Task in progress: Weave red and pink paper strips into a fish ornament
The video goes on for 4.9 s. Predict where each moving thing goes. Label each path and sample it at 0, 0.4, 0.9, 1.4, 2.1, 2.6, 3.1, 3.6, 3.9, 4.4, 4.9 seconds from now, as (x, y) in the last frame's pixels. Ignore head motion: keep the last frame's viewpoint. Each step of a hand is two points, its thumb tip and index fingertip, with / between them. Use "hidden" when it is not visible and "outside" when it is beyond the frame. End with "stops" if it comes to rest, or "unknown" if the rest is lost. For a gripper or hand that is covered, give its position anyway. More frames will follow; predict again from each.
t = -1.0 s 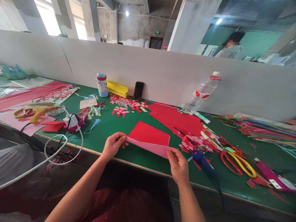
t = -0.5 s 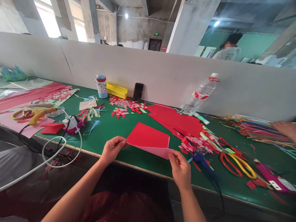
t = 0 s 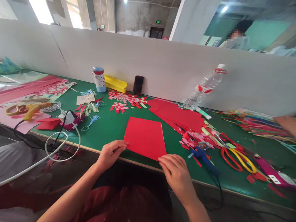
stacked red and pink paper sheets: (145, 138) (146, 140) (145, 139) (146, 140) (145, 142) (156, 124) (151, 125) (149, 135) (149, 144) (145, 135) (143, 136)
left hand: (124, 146)/(127, 148) (125, 150)/(127, 151) (127, 155)/(130, 148) (126, 152)/(129, 152) (133, 143)/(136, 133) (131, 136)/(140, 122) (126, 125)/(128, 119) (127, 127)/(130, 122) (131, 133)/(133, 129) (129, 135)/(128, 135) (125, 134)/(125, 127)
right hand: (161, 162)/(158, 159) (161, 165)/(157, 163) (160, 165)/(157, 163) (160, 165)/(156, 163) (159, 169)/(157, 164) (170, 135)/(164, 130) (160, 138)/(161, 135) (164, 140)/(162, 140) (164, 144)/(160, 141) (165, 152)/(168, 143) (157, 157)/(152, 158)

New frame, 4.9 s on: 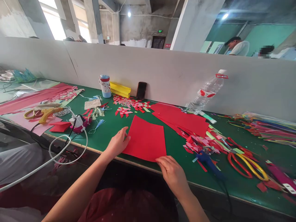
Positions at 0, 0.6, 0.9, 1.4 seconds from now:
left hand: (129, 138)/(129, 131) (129, 151)/(128, 154) (131, 156)/(132, 154) (138, 156)/(137, 162)

